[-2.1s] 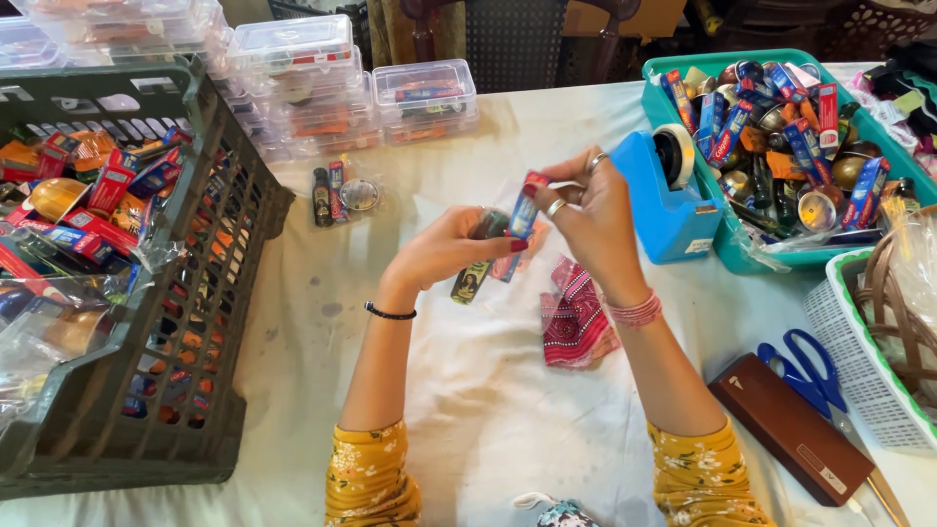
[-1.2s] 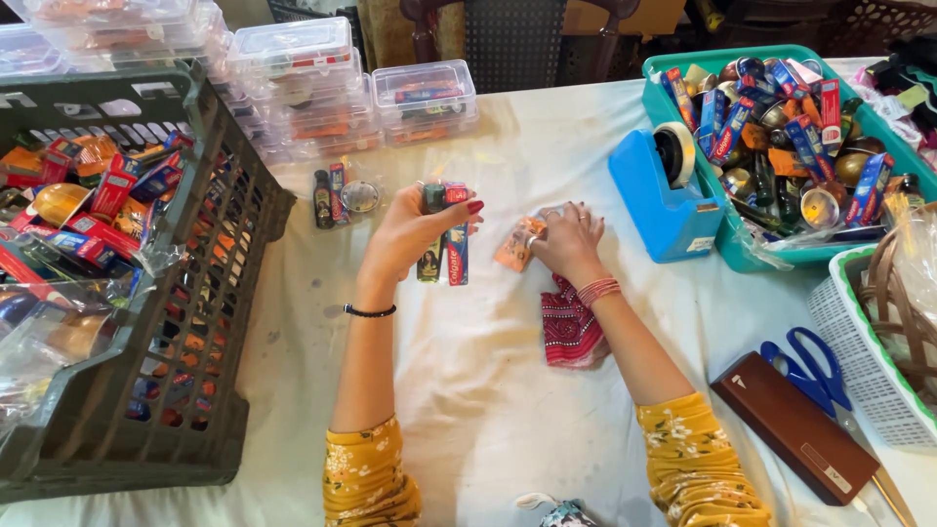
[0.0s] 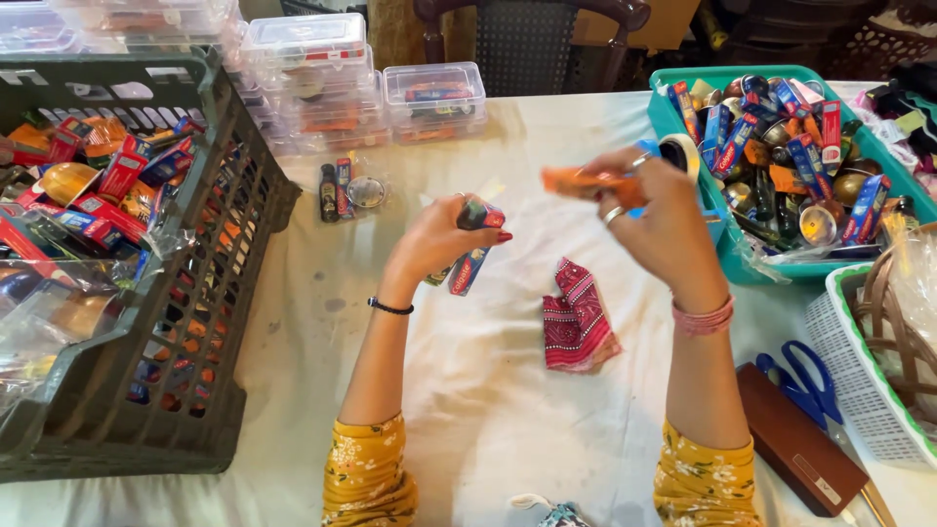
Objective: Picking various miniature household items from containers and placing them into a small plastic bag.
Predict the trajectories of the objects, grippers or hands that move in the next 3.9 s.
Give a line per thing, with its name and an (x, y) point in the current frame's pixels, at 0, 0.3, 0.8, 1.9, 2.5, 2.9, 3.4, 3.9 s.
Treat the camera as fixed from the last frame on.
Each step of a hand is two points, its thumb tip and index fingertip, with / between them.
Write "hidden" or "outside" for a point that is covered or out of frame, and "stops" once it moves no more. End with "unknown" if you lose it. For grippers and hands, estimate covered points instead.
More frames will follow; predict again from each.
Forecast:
clear plastic bag: (468, 243) (471, 247) (474, 247) (491, 231) (485, 221) (485, 219) (495, 235) (516, 246)
small dark bottle: (458, 234) (462, 239) (465, 243) (458, 234) (444, 223) (444, 225) (461, 241) (486, 253)
mini toothpaste box: (474, 258) (475, 261) (480, 261) (484, 234) (467, 219) (469, 219) (485, 239) (507, 251)
orange sachet: (589, 183) (567, 204) (570, 207) (527, 241) (511, 222) (506, 218) (512, 246) (539, 254)
left hand: (506, 238)/(487, 231) (507, 247)/(491, 238) (510, 250)/(500, 237) (486, 206)/(501, 186) (457, 180)/(474, 154) (459, 180)/(474, 153) (490, 196)/(506, 187) (501, 219)/(515, 197)
right hand: (606, 194)/(603, 167) (579, 215)/(565, 188) (583, 203)/(577, 173) (580, 159)/(566, 143) (536, 234)/(525, 212) (540, 226)/(534, 217) (558, 210)/(542, 195) (563, 216)/(542, 203)

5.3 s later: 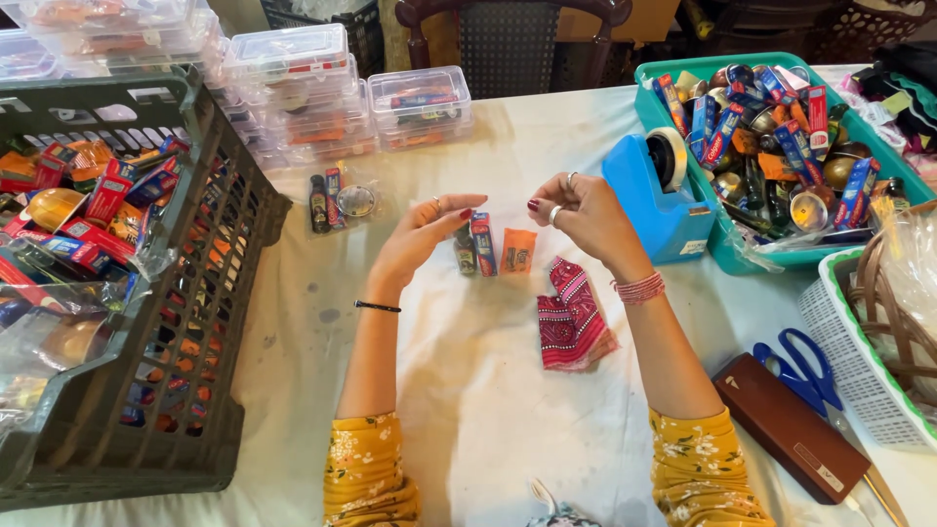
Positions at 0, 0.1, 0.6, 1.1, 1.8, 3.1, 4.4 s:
clear plastic bag: (498, 237) (498, 237) (496, 230) (490, 251) (482, 267) (472, 246) (411, 196)
small dark bottle: (464, 247) (464, 247) (464, 237) (459, 256) (457, 262) (435, 237) hidden
mini toothpaste box: (483, 243) (483, 243) (483, 236) (478, 254) (475, 259) (459, 236) (398, 183)
orange sachet: (517, 250) (518, 249) (517, 243) (510, 264) (500, 271) (486, 254) (426, 194)
left hand: (464, 211)/(482, 205) (462, 213)/(479, 204) (457, 198)/(468, 190) (453, 205)/(460, 198) (475, 255)/(477, 252) (497, 272)/(475, 221) (444, 217)/(406, 177)
right hand: (536, 204)/(537, 205) (536, 204)/(537, 205) (542, 195)/(538, 194) (526, 200)/(526, 195) (502, 256)/(509, 254) (525, 246)/(530, 227) (525, 242)/(531, 225)

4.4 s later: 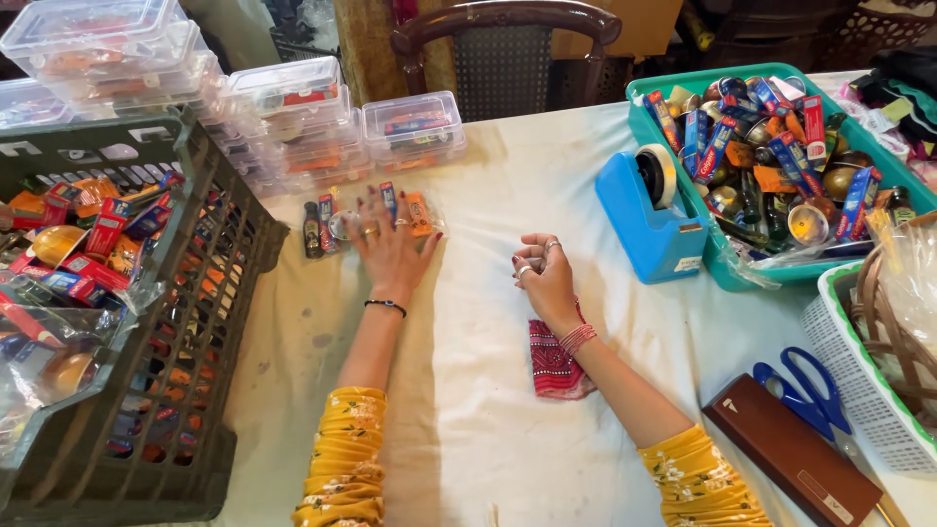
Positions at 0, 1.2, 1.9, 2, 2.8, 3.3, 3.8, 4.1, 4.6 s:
small green bottle: hidden hidden hidden hidden hidden (651, 203) (506, 294) stops
left hand: (438, 235)/(400, 196) (280, 192)/(248, 165) (183, 241)/(118, 225) (194, 254)/(142, 229) (489, 309)/(475, 250) (543, 313)/(501, 242) (522, 299)/(513, 284) stops
right hand: (518, 259)/(524, 242) (518, 265)/(525, 245) (526, 263)/(530, 242) (547, 243)/(555, 222) (727, 229)/(744, 247) (625, 201)/(651, 195) (743, 161)/(775, 141) (779, 208)/(786, 190) (699, 169)/(705, 157)

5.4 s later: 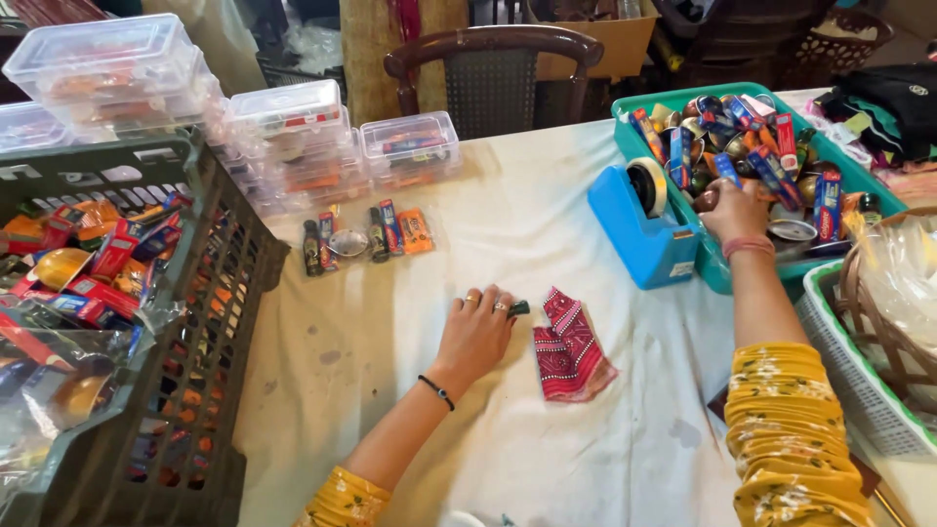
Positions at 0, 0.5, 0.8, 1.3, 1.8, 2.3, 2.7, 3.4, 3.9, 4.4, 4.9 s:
red patterned cloth: (571, 351) (571, 351) (571, 351) (571, 351) (555, 322) (522, 291) (514, 288) (531, 287) (518, 288) (493, 298) (484, 296)
small green bottle: (514, 310) (452, 313) (406, 314) stops
mini toothpaste box: (728, 171) (634, 150) (473, 269) (504, 282) (512, 286) (495, 303) (482, 316) (493, 310) (497, 308) (516, 291) (511, 287)
left hand: (511, 321)/(504, 301) (454, 302)/(449, 275) (468, 316)/(459, 269) (436, 306)/(435, 266) (513, 337)/(508, 321) (489, 325)/(481, 303) (489, 327)/(469, 288) (486, 329)/(474, 288) (489, 328)/(476, 304) stops
right hand: (704, 209)/(713, 187) (606, 199)/(623, 185) (477, 309)/(479, 287) (518, 304)/(505, 270) (549, 291)/(549, 288) (517, 315)/(499, 289) (526, 314)/(503, 287) (552, 271)/(526, 255) (529, 303)/(512, 271) (518, 321)/(494, 303) (511, 325)/(489, 308)

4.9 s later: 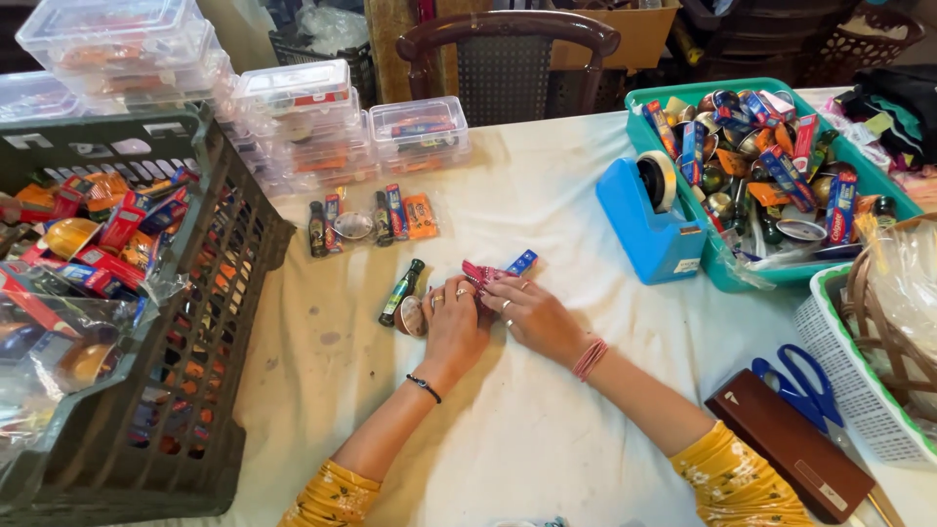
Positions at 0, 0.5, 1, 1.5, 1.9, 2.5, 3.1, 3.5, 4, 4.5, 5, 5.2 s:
red patterned cloth: (485, 280) (487, 281) (502, 269) (514, 259) (489, 274) (515, 260) (537, 250) (496, 282) (504, 278) (504, 276) (493, 278) (521, 258)
mini toothpaste box: (512, 271) (516, 269) (515, 271) (495, 287) (515, 268) (496, 287) (507, 282) (505, 288) (502, 297) (491, 296) (514, 275) (501, 290)
right hand: (513, 308)/(490, 292) (517, 304)/(494, 293) (519, 298)/(504, 286) (528, 293)/(509, 277) (512, 306)/(491, 293) (526, 294)/(509, 284) (541, 277)/(531, 267) (512, 300)/(502, 290) (524, 295)/(507, 285) (517, 299)/(504, 283) (511, 313)/(495, 295) (524, 291)/(515, 277)

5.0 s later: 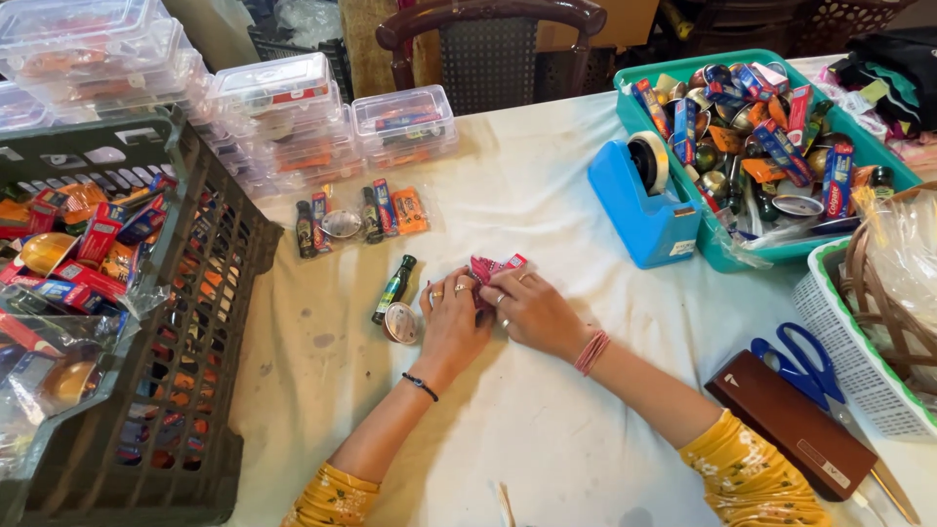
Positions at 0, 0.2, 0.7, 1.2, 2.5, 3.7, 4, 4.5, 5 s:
red patterned cloth: (486, 272) (514, 251) (517, 248) (510, 255) (524, 246) (506, 278) (581, 228) (555, 243) (486, 274)
mini toothpaste box: (508, 268) (495, 283) (494, 280) (497, 284) (494, 272) (472, 276) (557, 235) (555, 226) (555, 226)
small round foil-lidded cup: (401, 322) (401, 322) (401, 322) (401, 322) (401, 322) (401, 322) (401, 322) (436, 302) (470, 282)
left hand: (488, 310)/(474, 284) (488, 311)/(479, 285) (482, 304)/(479, 282) (476, 298)/(475, 273) (478, 291)/(473, 272) (508, 316)/(470, 258) (468, 296)/(444, 255) (434, 316)/(429, 297) (479, 308)/(462, 263)
right hand: (506, 306)/(490, 289) (518, 284)/(509, 270) (522, 280)/(513, 268) (526, 280)/(511, 268) (533, 266)/(527, 244) (505, 291)/(507, 279) (574, 239)/(581, 229) (551, 237)/(563, 233) (491, 300)/(485, 273)

